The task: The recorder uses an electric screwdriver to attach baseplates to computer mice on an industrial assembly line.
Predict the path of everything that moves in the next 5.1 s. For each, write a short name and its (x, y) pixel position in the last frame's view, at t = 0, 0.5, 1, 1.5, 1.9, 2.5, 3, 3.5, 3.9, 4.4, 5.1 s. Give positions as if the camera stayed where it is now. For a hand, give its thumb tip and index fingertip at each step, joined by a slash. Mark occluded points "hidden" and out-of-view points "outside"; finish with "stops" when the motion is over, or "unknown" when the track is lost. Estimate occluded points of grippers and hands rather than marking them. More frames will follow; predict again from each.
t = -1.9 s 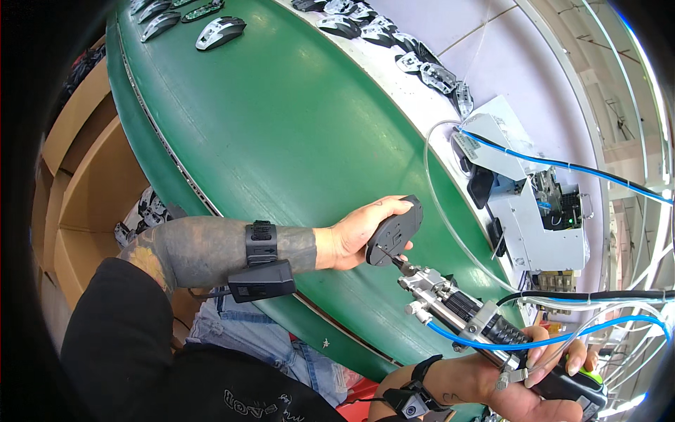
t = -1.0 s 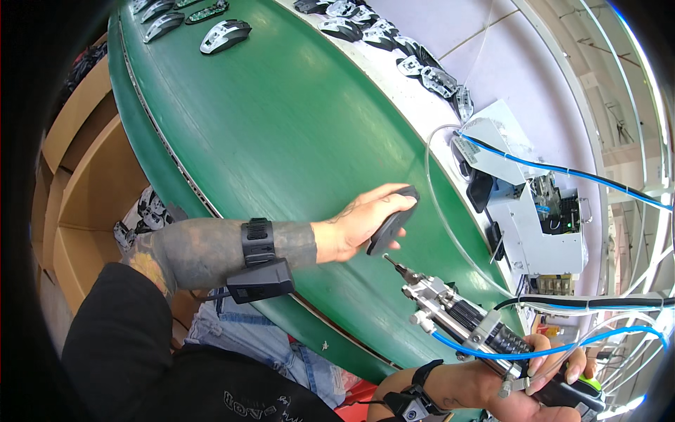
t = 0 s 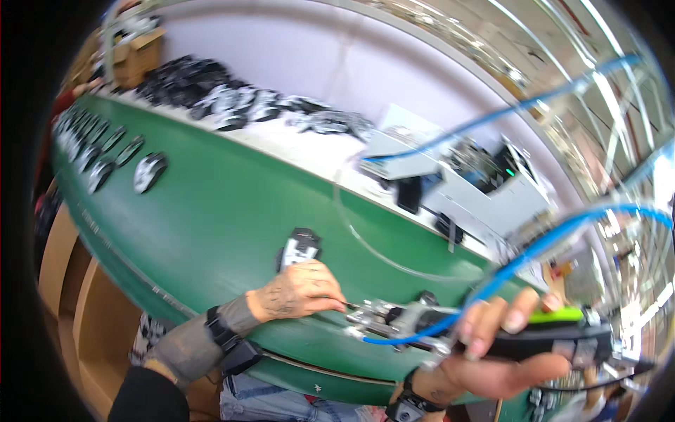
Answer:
black electric screwdriver: (490, 333) (504, 312) (476, 258) (462, 233) (463, 265) (425, 310) (416, 318) (466, 309) (477, 303) (481, 288) (489, 288)
black and silver mouse: (299, 250) (299, 250) (299, 250) (305, 259) (292, 270) (312, 279) (305, 277) (303, 260) (349, 280) stops
black and silver mouse: (150, 172) (150, 172) (150, 172) (150, 172) (150, 172) (150, 172) (150, 172) (150, 172) (150, 172) (217, 231) (310, 285)
left hand: (335, 309)/(335, 301) (317, 295)/(308, 288) (303, 323)/(314, 262) (305, 273)/(310, 238) (287, 243)/(306, 244) (321, 263)/(331, 252) (317, 262)/(326, 248) (320, 280)/(322, 246) (257, 221)/(247, 192) (243, 238)/(236, 209) (339, 262)/(348, 247)
right hand: (551, 378)/(547, 298) (500, 340)/(479, 253) (442, 268)/(462, 236) (431, 245)/(463, 228) (426, 254)/(436, 250) (529, 337)/(499, 281) (516, 350)/(500, 287) (528, 282)/(514, 250) (518, 276)/(520, 242) (518, 259)/(496, 246) (552, 288)/(513, 249)

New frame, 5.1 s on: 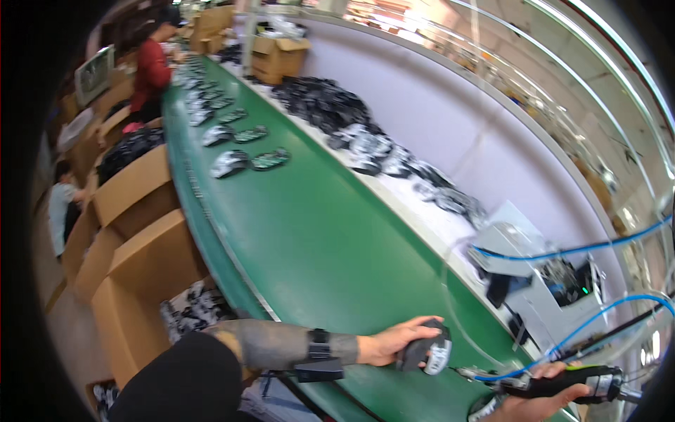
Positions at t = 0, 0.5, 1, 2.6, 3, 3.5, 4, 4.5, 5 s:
black electric screwdriver: (543, 385) (541, 396) (526, 393) (526, 399) (498, 393) (504, 398) (490, 398) (565, 382) (563, 375)
black and silver mouse: (419, 346) (419, 347) (418, 347) (417, 331) (413, 327) (409, 324) (412, 335) (477, 354) (481, 365)
left hand: (434, 333)/(441, 322) (418, 335)/(427, 328) (424, 333)/(437, 331) (419, 315)/(423, 309) (415, 307)/(428, 303) (413, 304)/(416, 298) (417, 317)/(427, 311) (401, 321)/(416, 299) (402, 312)/(412, 289)
right hand: (584, 393)/(569, 360) outside/(571, 374) outside/(579, 383) outside/(584, 389) outside/(560, 384) outside/(566, 384) outside/(550, 388) (576, 413)/(557, 357) (578, 399)/(550, 353)

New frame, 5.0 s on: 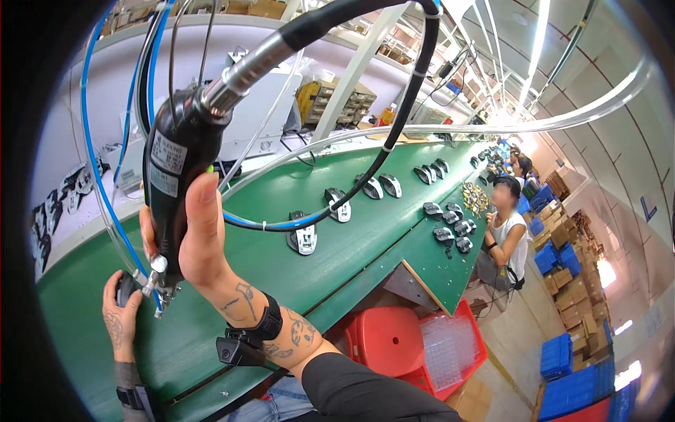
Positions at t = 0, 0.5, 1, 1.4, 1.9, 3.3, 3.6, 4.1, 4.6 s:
black electric screwdriver: (172, 190) (161, 195) (137, 205) (128, 215) (124, 218) (120, 225) (122, 218) stops
black and silver mouse: (125, 289) (201, 311) stops
left hand: (133, 297)/(118, 274) (104, 283)/(122, 278) (114, 294)/(117, 279) (112, 300)/(118, 285) (118, 289)/(112, 262) (74, 263)/(93, 209) (76, 254)/(96, 196) stops
right hand: (222, 180)/(149, 193) (213, 181)/(138, 197) (146, 192)/(120, 175) (138, 200)/(104, 176) (140, 201)/(115, 187) (143, 222)/(116, 195) (151, 212)/(105, 192) (147, 233)/(104, 188) (147, 236)/(109, 189)

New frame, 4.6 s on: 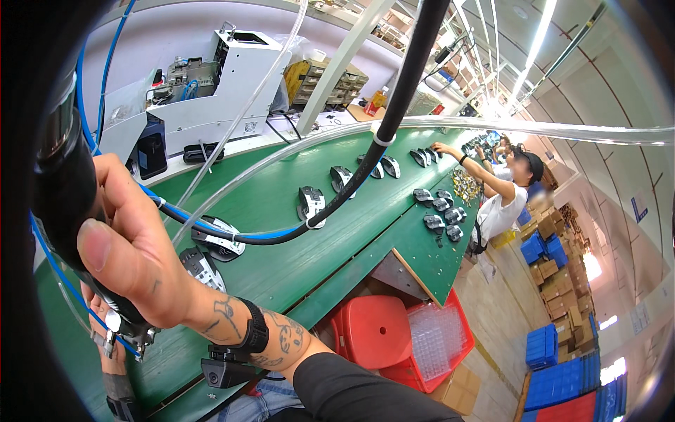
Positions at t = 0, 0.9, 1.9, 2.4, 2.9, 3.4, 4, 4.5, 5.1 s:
black electric screwdriver: (70, 222) (71, 230) (76, 220) (78, 204) (71, 218) (68, 213) (72, 198) (136, 264) (131, 255)
right hand: (93, 247)/(66, 186) (89, 245)/(67, 199) (108, 244)/(72, 185) (84, 231)/(71, 176) (106, 220)/(76, 173) (80, 231)/(68, 176) (83, 221)/(72, 165) (155, 170)/(118, 139) (149, 156)/(109, 142)

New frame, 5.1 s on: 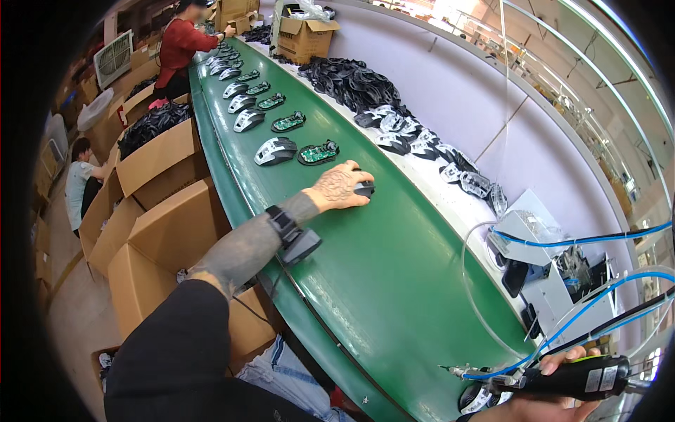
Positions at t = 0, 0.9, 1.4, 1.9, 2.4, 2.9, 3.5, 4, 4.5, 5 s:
black electric screwdriver: (548, 380) (549, 382) (553, 385) (547, 378) (561, 368) (576, 376) (549, 379) (550, 386) (550, 380) (547, 388)
black and silver mouse shell: (359, 187) (351, 189) (352, 200) (352, 200) (359, 192) (435, 324) (439, 341) (439, 340) (443, 348) (447, 317)
black and silver mouse shell: (275, 151) (275, 151) (276, 151) (329, 156) (338, 173) stops
mouse baseplate with circuit board: hidden hidden hidden hidden hidden (449, 334) (445, 343) (442, 341) (443, 348) (443, 316)
left hand: (362, 200)/(367, 179) (363, 211)/(366, 190) (286, 164)/(287, 140) (333, 169)/(331, 145) (378, 206)/(374, 181) (447, 303)/(454, 305) (448, 321)/(460, 321) (447, 319)/(454, 321) (449, 326)/(459, 331) (443, 290)/(450, 293)
right hand: (606, 400)/(598, 345) (599, 402)/(597, 345) (601, 402)/(599, 350) (596, 400)/(593, 345) (592, 389)/(584, 343) (581, 354)/(577, 346) (601, 380)/(598, 363) (604, 388)/(602, 369) (601, 384)/(601, 366) (606, 392)/(604, 373)

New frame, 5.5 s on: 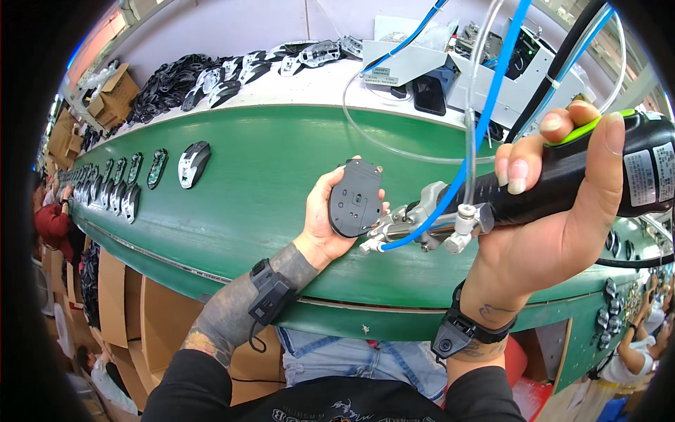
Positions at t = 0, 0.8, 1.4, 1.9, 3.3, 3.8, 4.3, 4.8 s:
black electric screwdriver: (522, 190) (534, 200) (534, 195) (557, 198) (553, 181) (565, 192) (558, 198) (558, 186)
black and silver mouse shell: (354, 198) (361, 203) (430, 228) stops
black and silver mouse shell: (193, 165) (193, 165) (193, 165) (212, 156) (370, 217) (374, 213) (382, 235) (376, 231)
mouse baseplate with circuit board: hidden hidden hidden hidden (370, 217) (372, 213) (385, 235) (377, 231)
left hand: (343, 170)/(362, 161) (350, 176)/(366, 172) (346, 154)/(352, 148) (229, 156)/(213, 140) (358, 179)/(385, 171) (363, 181)/(381, 180) (375, 195)/(396, 194) (371, 193)/(397, 193)
right hand: (615, 130)/(571, 103) (635, 156)/(587, 113) (639, 156)/(603, 114) (648, 164)/(615, 125) (639, 153)/(607, 124) (658, 173)/(625, 138) (646, 184)/(615, 144) (636, 162)/(606, 130)

